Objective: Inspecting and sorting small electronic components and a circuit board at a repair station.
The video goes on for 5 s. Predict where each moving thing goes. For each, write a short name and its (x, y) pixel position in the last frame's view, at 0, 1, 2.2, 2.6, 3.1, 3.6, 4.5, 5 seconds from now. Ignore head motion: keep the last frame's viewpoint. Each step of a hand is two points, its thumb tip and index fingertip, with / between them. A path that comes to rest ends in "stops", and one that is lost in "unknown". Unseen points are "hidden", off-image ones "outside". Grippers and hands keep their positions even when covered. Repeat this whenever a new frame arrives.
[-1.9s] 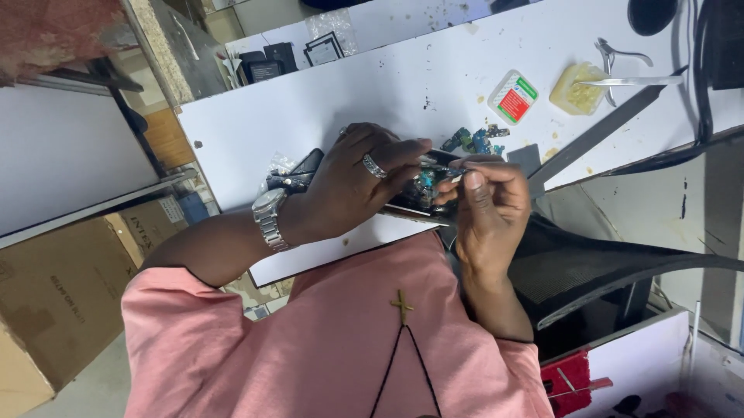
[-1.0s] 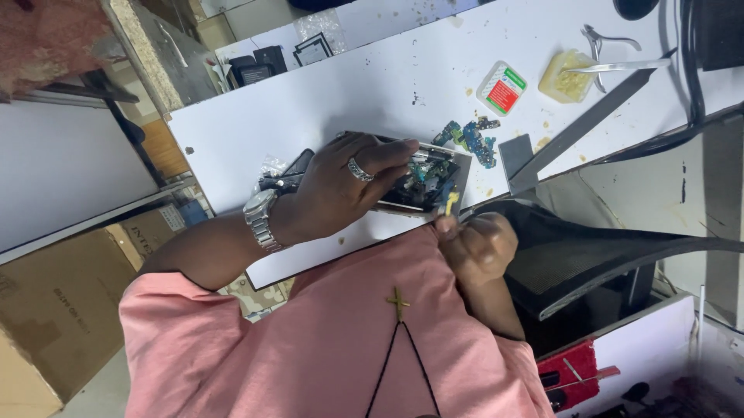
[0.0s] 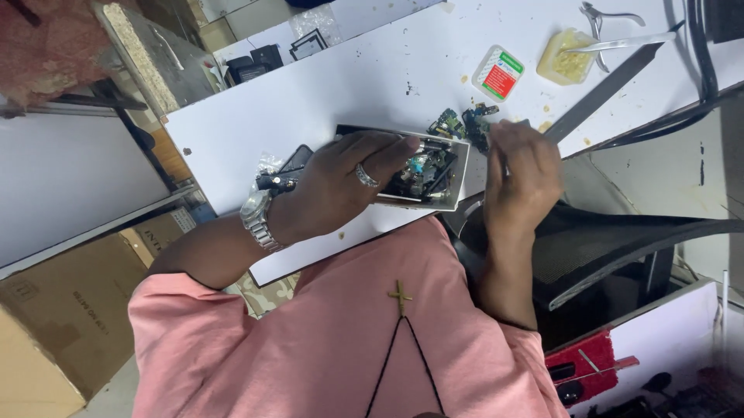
small green circuit board: hidden hidden hidden (430, 155) (469, 146) (486, 148) (425, 188) (420, 182)
left hand: (398, 155)/(414, 138) (399, 147)/(415, 126) (402, 156)/(416, 128) (404, 159)/(419, 127) (415, 173)/(426, 139) (404, 162)/(414, 129) (400, 190)/(415, 181) (398, 165)/(411, 172)
right hand: (496, 131)/(493, 125) (430, 156)/(427, 167) (415, 161)/(425, 167) (441, 148)/(442, 155) (481, 131)/(477, 139) (502, 140)/(498, 153) (441, 189)/(435, 181) (441, 191)/(444, 184)

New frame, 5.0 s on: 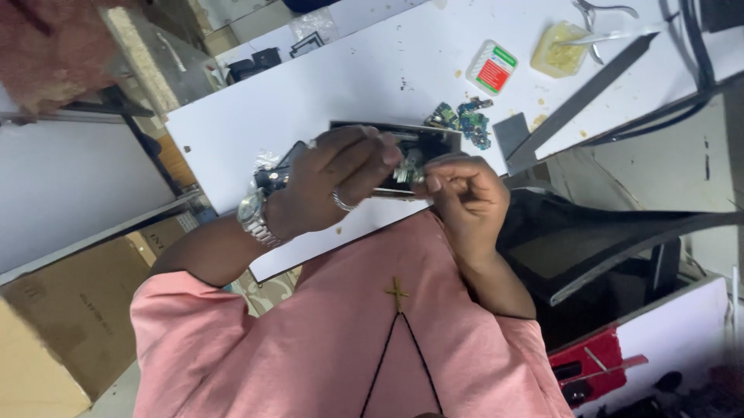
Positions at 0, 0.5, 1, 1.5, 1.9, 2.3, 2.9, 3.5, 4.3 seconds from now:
small green circuit board: (412, 171) (474, 121) (466, 119) stops
left hand: (388, 153)/(399, 157) (365, 137)/(375, 124) (364, 140)/(376, 115) (367, 141)/(378, 115) (374, 138)/(388, 114) (411, 161)/(391, 89) (368, 146)/(388, 92) stops
right hand: (433, 179)/(435, 172) (492, 125)/(492, 122) (437, 159)/(448, 153) (488, 125)/(490, 134) (470, 132)/(468, 123) (435, 182)/(444, 161) (404, 156)/(410, 146) (430, 180)/(444, 180) (428, 151)/(446, 161)

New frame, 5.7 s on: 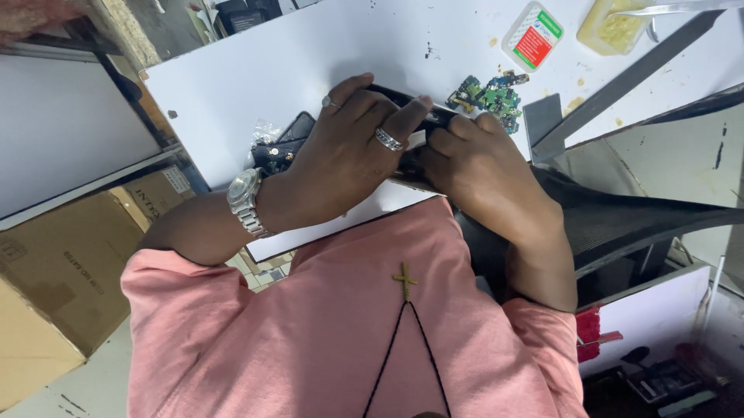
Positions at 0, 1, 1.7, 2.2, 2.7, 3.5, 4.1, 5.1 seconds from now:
left hand: (396, 125)/(426, 103) (403, 125)/(429, 96) (393, 133)/(428, 95) (398, 136)/(427, 95) (394, 133)/(431, 98) (416, 164)/(441, 109) (420, 167)/(441, 116) (311, 134)/(306, 86)
right hand: (427, 154)/(445, 173) (439, 169)/(443, 164) (411, 163)/(437, 169) (422, 163)/(434, 173) (457, 151)/(454, 154) (458, 165)/(458, 170) (454, 169)/(461, 173) (459, 211)/(501, 137)

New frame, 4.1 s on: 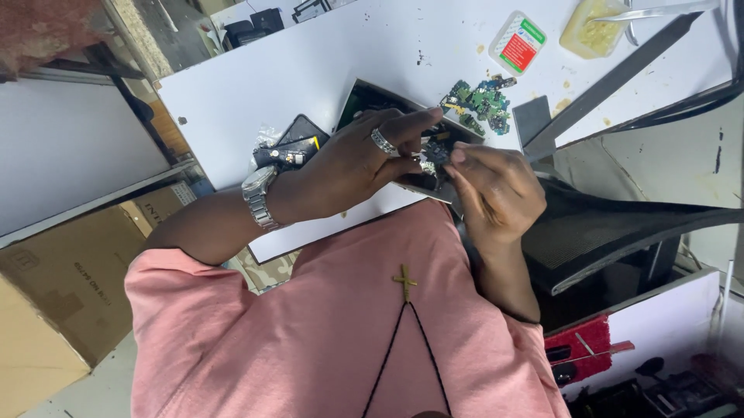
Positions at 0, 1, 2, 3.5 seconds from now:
open white cardboard box of electronic parts: (407, 138) (407, 138) (419, 155) (448, 167)
stack of black phone parts with yellow strip: (292, 145) (292, 145) (311, 169) (456, 181)
left hand: (417, 165)/(435, 113) (312, 123)/(307, 78) (298, 186)/(276, 145) (441, 213)/(481, 124)
right hand: (448, 162)/(455, 165) (455, 203)/(492, 131) (423, 199)/(493, 138) (428, 207)/(506, 149)

